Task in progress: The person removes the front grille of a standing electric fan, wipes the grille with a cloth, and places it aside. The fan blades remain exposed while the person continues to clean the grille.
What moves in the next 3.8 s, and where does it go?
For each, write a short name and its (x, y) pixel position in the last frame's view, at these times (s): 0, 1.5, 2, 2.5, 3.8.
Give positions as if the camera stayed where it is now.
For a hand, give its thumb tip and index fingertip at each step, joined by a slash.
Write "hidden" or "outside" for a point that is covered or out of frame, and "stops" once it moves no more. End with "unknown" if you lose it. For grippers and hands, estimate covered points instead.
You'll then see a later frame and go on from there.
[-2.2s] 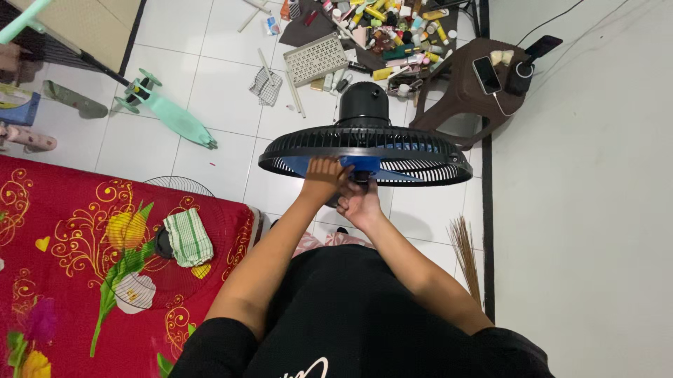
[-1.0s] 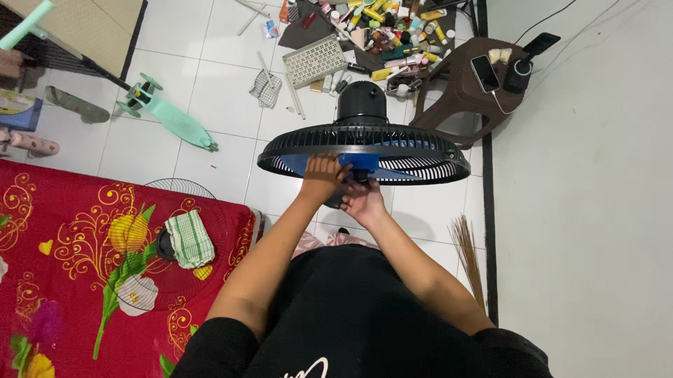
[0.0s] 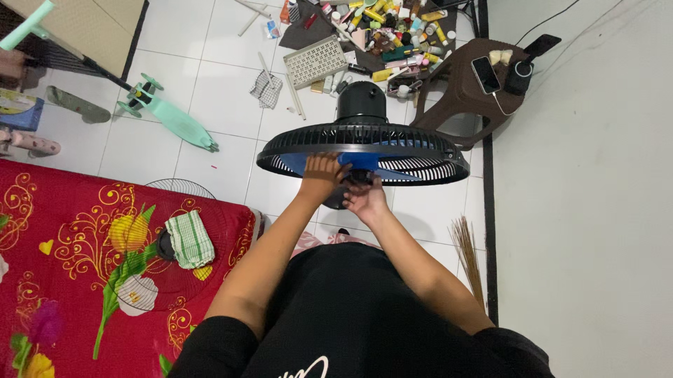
left hand: (348, 169)/(339, 156) (348, 166)/(336, 157) (347, 167)/(337, 153) (348, 167)/(339, 155) (347, 184)/(333, 167)
right hand: (375, 172)/(364, 187) (376, 171)/(359, 175) (371, 166)/(358, 173) (369, 175)/(357, 179) (380, 180)/(362, 185)

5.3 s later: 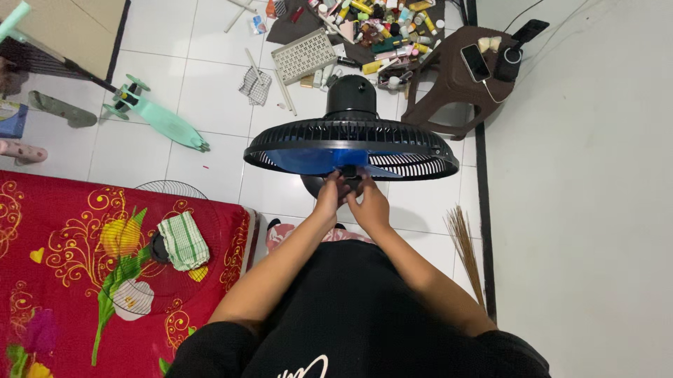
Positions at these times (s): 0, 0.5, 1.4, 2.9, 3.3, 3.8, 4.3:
black fan blade cap: (348, 173) (348, 175) (346, 177) (338, 187) (312, 204) (253, 251) (198, 276)
left hand: (336, 173)/(345, 178) (338, 172)/(352, 177) (349, 182)/(334, 175) (340, 198)/(329, 180) (313, 221)/(307, 194) (249, 262)/(253, 246) (192, 272)/(199, 278)
right hand: (350, 195)/(364, 174) (348, 195)/(357, 170) (355, 195)/(359, 173) (338, 202)/(348, 177) (310, 218)/(323, 194) (258, 265)/(269, 249) (198, 291)/(207, 280)

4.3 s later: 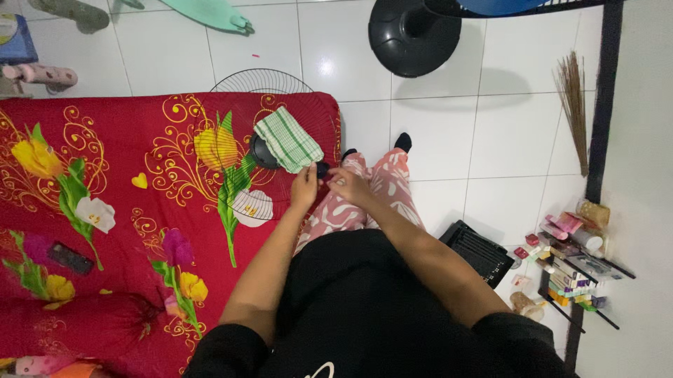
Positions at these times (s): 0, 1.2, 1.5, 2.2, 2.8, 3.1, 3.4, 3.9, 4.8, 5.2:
black fan blade cap: (322, 169) hidden hidden (308, 168) stops
blue fan blades: (500, 4) (500, 4) (500, 4) outside outside outside outside outside outside outside
left hand: (314, 165)/(318, 171) (493, 114)/(501, 93) (567, 66)/(561, 40) (555, 4)/outside (554, 4)/outside outside (584, 2)/outside (580, 9)/outside (512, 40)/(505, 20) (382, 99)/(379, 84)
right hand: (329, 184)/(331, 172) (529, 93)/(521, 81) (621, 40)/(599, 36) outside outside outside outside outside (538, 5)/(510, 29) (403, 90)/(395, 88)

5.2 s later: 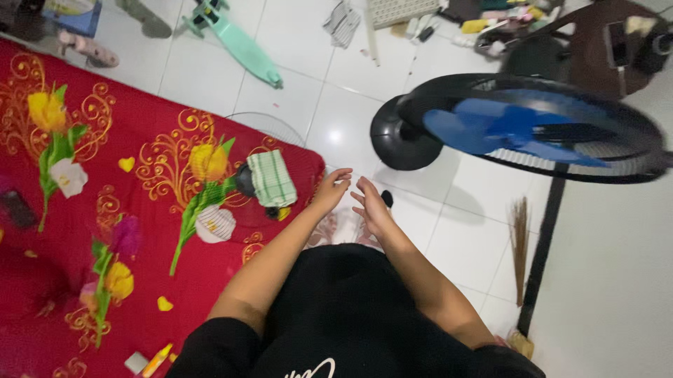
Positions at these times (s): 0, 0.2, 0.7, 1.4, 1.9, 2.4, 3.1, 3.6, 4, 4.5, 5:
black fan blade cap: (272, 212) (274, 214) (278, 220) (276, 217) (245, 208) (258, 195) (270, 224) stops
round wire fan grille: (247, 180) (247, 180) (247, 180) (261, 182) (270, 186) (351, 230) (349, 247) (413, 277) (470, 376) outside outside
green and white striped cloth: (271, 178) (271, 178) (271, 178) (289, 183) (300, 190) (389, 254) (395, 269) (470, 306) (502, 367) outside outside
left hand: (348, 181)/(350, 169) (307, 189)/(310, 181) (283, 224)/(278, 214) (281, 216)/(278, 212) (252, 204)/(247, 203) (266, 194)/(258, 191) (267, 223)/(279, 222) (318, 247)/(333, 234) (341, 339)/(365, 309) outside outside
right hand: (363, 179)/(360, 176) (325, 205)/(326, 197) (288, 208)/(293, 199) (303, 202)/(307, 203) (317, 211)/(323, 203) (402, 287)/(399, 286) (413, 304)/(411, 304) (472, 343)/(512, 348) (474, 355)/outside outside outside

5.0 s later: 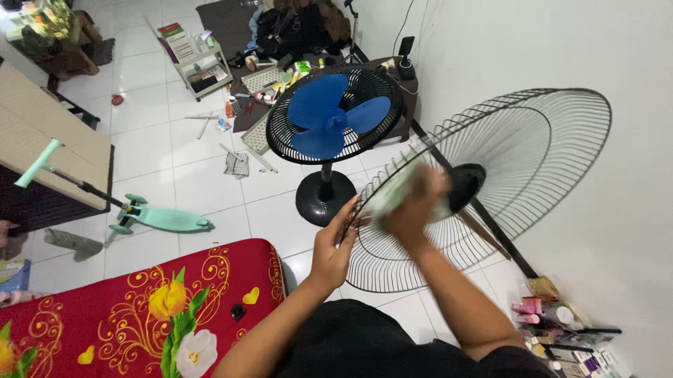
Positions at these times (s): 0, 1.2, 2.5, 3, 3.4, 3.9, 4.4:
round wire fan grille: (456, 190) (464, 199) (439, 209) (454, 195) (475, 195) (460, 180) (452, 174)
green and white striped cloth: (400, 187) (492, 155) (366, 214) (421, 199) (450, 179) (346, 220) (384, 199)
left hand: (356, 228)/(358, 196) (361, 233)/(366, 201) (339, 228)/(344, 198) (334, 238)/(339, 204) (337, 233)/(344, 202) (332, 224)/(336, 194) (299, 229)/(309, 199)
right hand: (413, 180)/(448, 162) (457, 172)/(503, 167) (400, 193)/(438, 178) (413, 181)/(450, 168) (422, 191)/(457, 183) (373, 208)/(397, 192) (370, 206)/(375, 194)

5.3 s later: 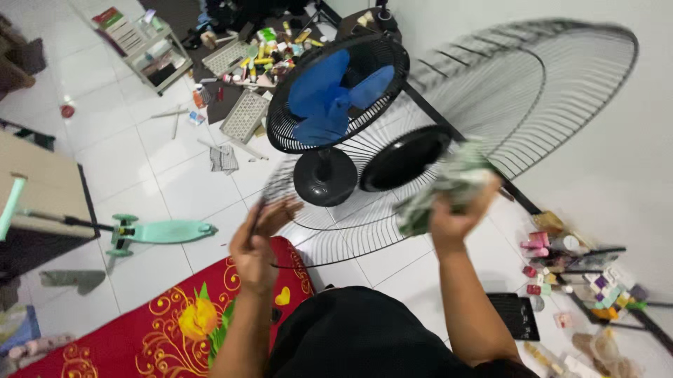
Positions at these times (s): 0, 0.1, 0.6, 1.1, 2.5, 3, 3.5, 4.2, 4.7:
round wire fan grille: (407, 159) (423, 159) (431, 143) (455, 113) (543, 72) (555, 82) (558, 87) (506, 84) (567, 119)
green and white striped cloth: (447, 184) (415, 174) (404, 173) (428, 157) (493, 122) (491, 147) (562, 69) (486, 148) (534, 119)
left hand: (258, 235)/(260, 199) (279, 222)/(281, 193) (282, 187)/(297, 164) (330, 187)/(326, 157) (446, 157)/(430, 129) (440, 149)/(427, 125) (458, 170)/(447, 139) (385, 159)/(376, 132) (462, 172)/(465, 139)
right hand: (444, 186)/(478, 166) (410, 184)/(427, 158) (415, 182)/(423, 152) (439, 168)/(442, 136) (503, 123)/(508, 95) (485, 159)/(498, 129) (558, 73)/(609, 45) (489, 141)/(495, 122) (543, 104)/(601, 89)

